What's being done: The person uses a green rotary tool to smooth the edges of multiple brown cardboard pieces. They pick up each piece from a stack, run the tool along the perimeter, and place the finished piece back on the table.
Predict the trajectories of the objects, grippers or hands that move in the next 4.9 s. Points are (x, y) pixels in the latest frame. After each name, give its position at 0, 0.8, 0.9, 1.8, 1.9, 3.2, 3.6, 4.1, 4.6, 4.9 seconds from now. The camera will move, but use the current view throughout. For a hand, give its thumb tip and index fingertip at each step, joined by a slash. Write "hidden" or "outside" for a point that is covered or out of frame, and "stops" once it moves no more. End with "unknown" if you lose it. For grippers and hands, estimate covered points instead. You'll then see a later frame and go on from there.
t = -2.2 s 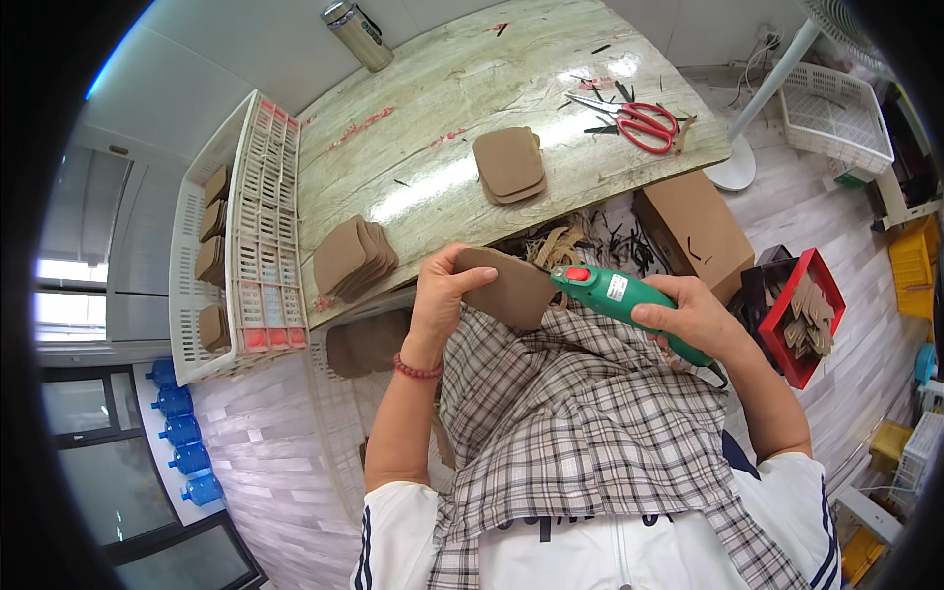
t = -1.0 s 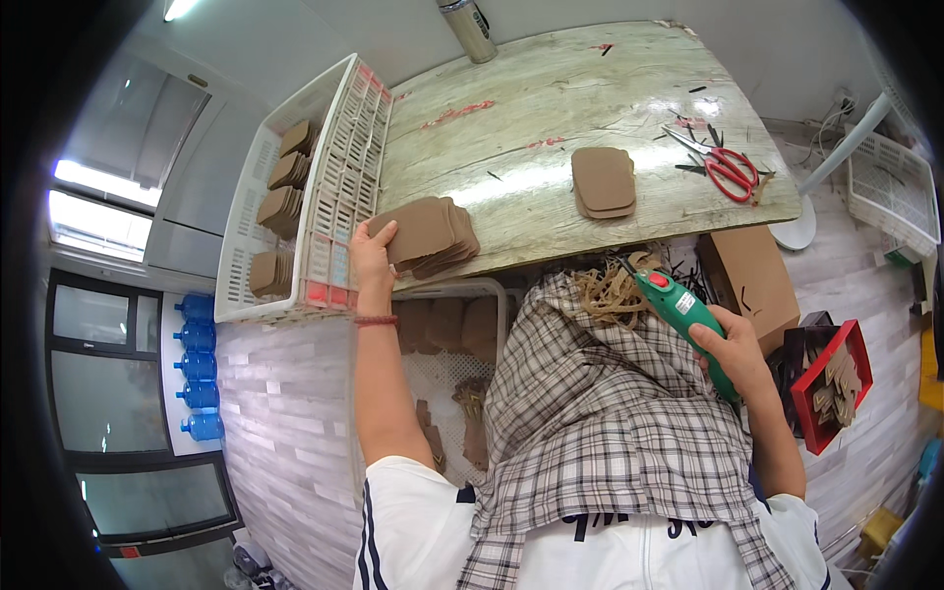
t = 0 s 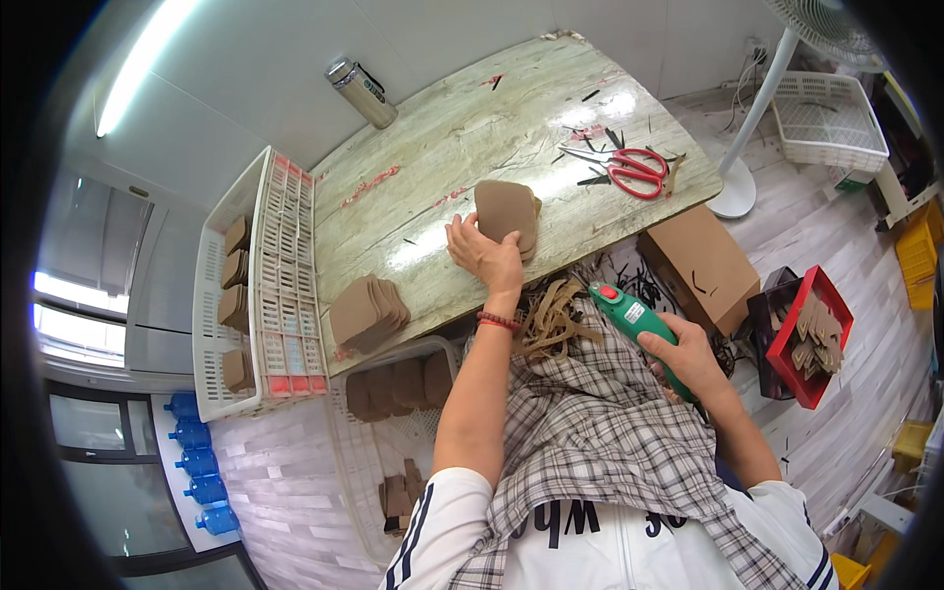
green electric cutting tool: (639, 324) (619, 304) (621, 304) (645, 289) (650, 295) (637, 344) (632, 354) (624, 358) (619, 361) (614, 360)
brown cardboard piece: (504, 212) (494, 232) (500, 233) (555, 274) (550, 280) (545, 343) (521, 348) (511, 353) (522, 361) (529, 367)
left hand: (514, 232)/(474, 216) (501, 244)/(483, 224) (507, 245)/(488, 224) (562, 287)/(551, 255) (555, 293)/(546, 257) (530, 352)/(540, 335) (504, 346)/(507, 327) (503, 344)/(495, 324) (518, 352)/(513, 333) (527, 361)/(527, 333)
right hand: (642, 337)/(642, 333) (626, 316)/(625, 317) (628, 316)/(626, 316) (653, 300)/(647, 303) (659, 309)/(653, 310) (642, 364)/(639, 353) (641, 370)/(638, 364) (633, 372)/(633, 370) (628, 374)/(630, 374) (623, 374)/(623, 371)

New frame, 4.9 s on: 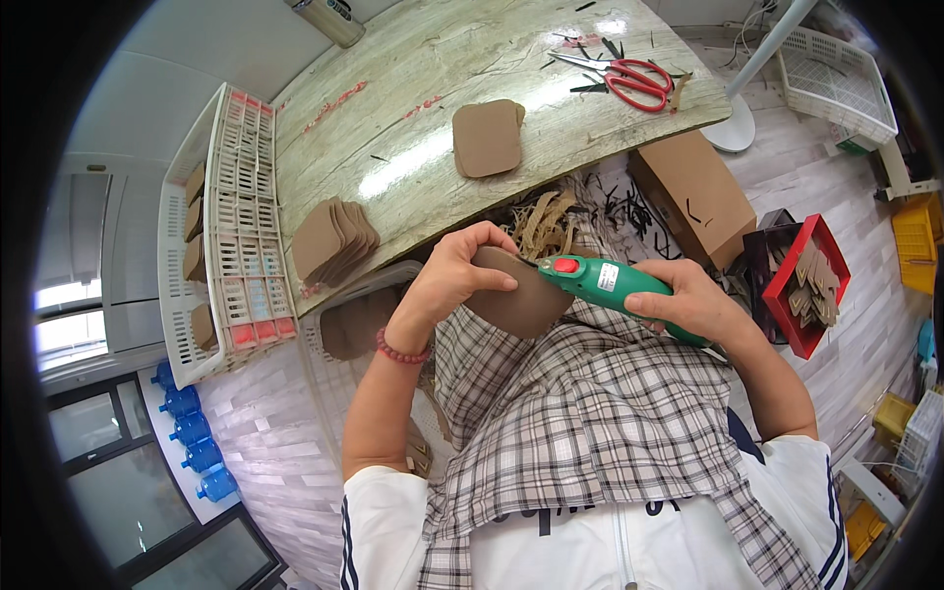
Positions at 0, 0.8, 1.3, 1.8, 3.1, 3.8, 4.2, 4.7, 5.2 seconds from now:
green electric cutting tool: (617, 286) (605, 261) (593, 276) (593, 280) (590, 281) (594, 276) (606, 266) (631, 249) (626, 249)
brown cardboard piece: (518, 292) (467, 285) (464, 301) (464, 303) (446, 299) (319, 237) stops
left hand: (514, 284)/(514, 252) (451, 280)/(439, 247) (442, 301)/(430, 273) (439, 305)/(427, 276) (424, 304)/(406, 284) (303, 234)/(294, 226) (377, 191)/(349, 181) (504, 147)/(453, 137) (495, 149)/(467, 150)
right hand: (628, 302)/(625, 299) (616, 276)/(615, 276) (606, 294)/(604, 286) (605, 297)/(603, 289) (603, 300)/(603, 292) (606, 295)/(606, 288) (618, 283)/(616, 276) (640, 269)/(638, 263) (635, 268)/(634, 261)

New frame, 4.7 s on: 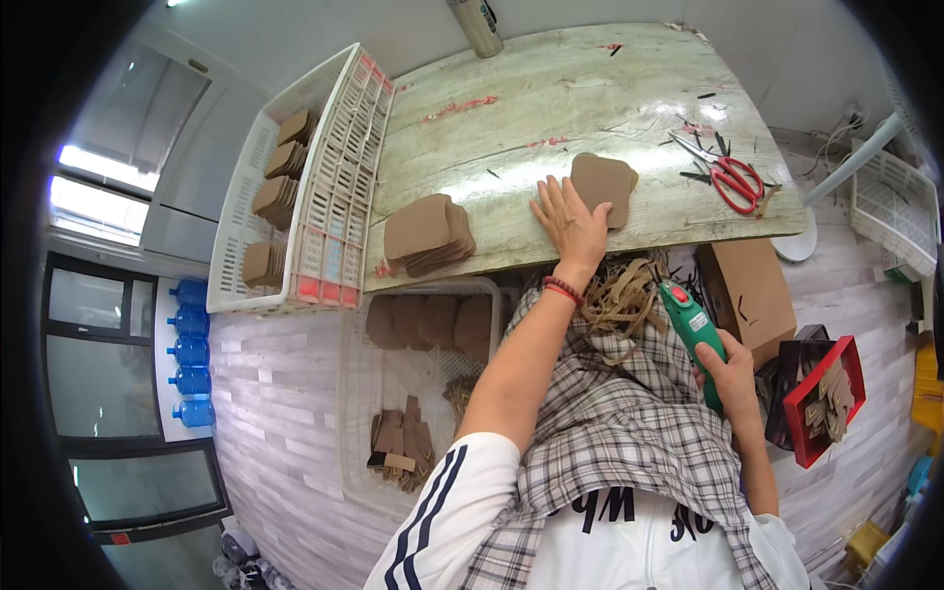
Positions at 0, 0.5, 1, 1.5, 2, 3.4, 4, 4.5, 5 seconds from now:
green electric cutting tool: (695, 327) (692, 326) (694, 292) (698, 288) (719, 271) (696, 337) (678, 347) (648, 323) (685, 328)
brown cardboard piece: (602, 187) (599, 186) (592, 182) (613, 187) (643, 224) (596, 309) (588, 325) (583, 338) (418, 222)
left hand: (608, 204)/(565, 180) (603, 205)/(579, 197) (593, 199)/(581, 180) (613, 205)/(601, 182) (642, 243)/(637, 217) (578, 305)/(584, 282) (584, 308)/(584, 295) (570, 309)/(572, 283) (420, 207)/(395, 187)
right hand: (699, 347)/(696, 342) (696, 345)/(694, 339) (699, 308)/(693, 304) (705, 303)/(698, 304) (724, 287)/(713, 289) (703, 352)/(698, 349) (684, 363)/(681, 362) (659, 342)/(654, 339) (694, 342)/(688, 341)

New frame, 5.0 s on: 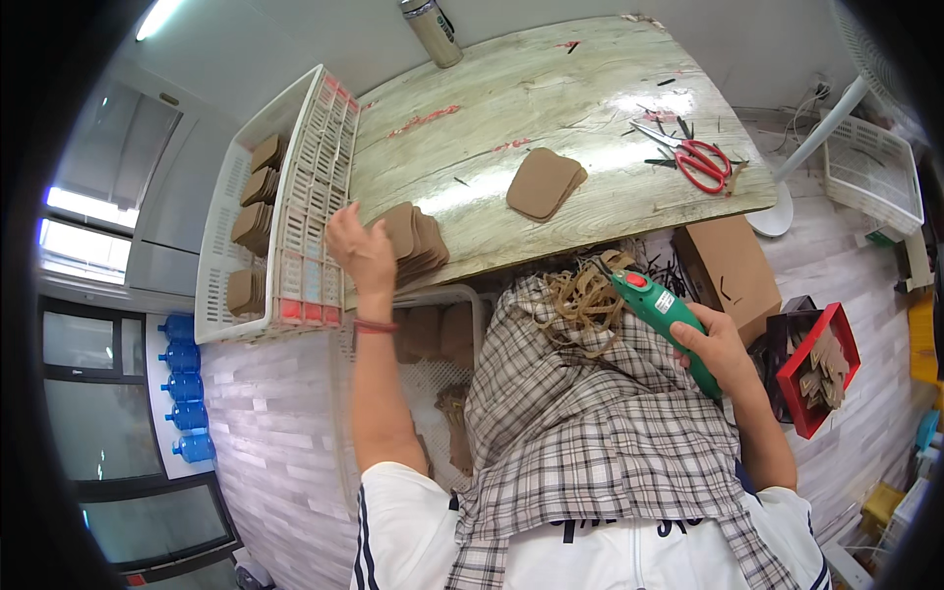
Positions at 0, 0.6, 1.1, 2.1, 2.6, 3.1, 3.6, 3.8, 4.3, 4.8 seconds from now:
green electric cutting tool: (662, 313) (662, 309) (667, 285) (687, 262) (703, 293) (685, 306) (686, 320) (685, 324) (676, 332) (667, 333)
brown cardboard piece: (541, 183) (544, 180) (546, 177) (613, 214) (600, 242) (600, 278) (582, 298) (572, 300) (571, 308) (587, 323)
left hand: (389, 222)/(363, 205) (537, 200)/(515, 194) (553, 199)/(536, 179) (614, 238)/(604, 214) (585, 257)/(583, 227) (584, 291)/(588, 265) (558, 301)/(565, 280) (554, 293)/(551, 276) (556, 295)/(557, 277) (575, 315)/(576, 297)
right hand: (672, 326)/(667, 325) (666, 325)/(666, 324) (672, 306)/(668, 300) (691, 280)/(684, 278) (710, 312)/(702, 310) (692, 326)/(688, 320) (695, 337)/(688, 337) (694, 336)/(687, 338) (686, 345)/(683, 347) (676, 347)/(671, 349)

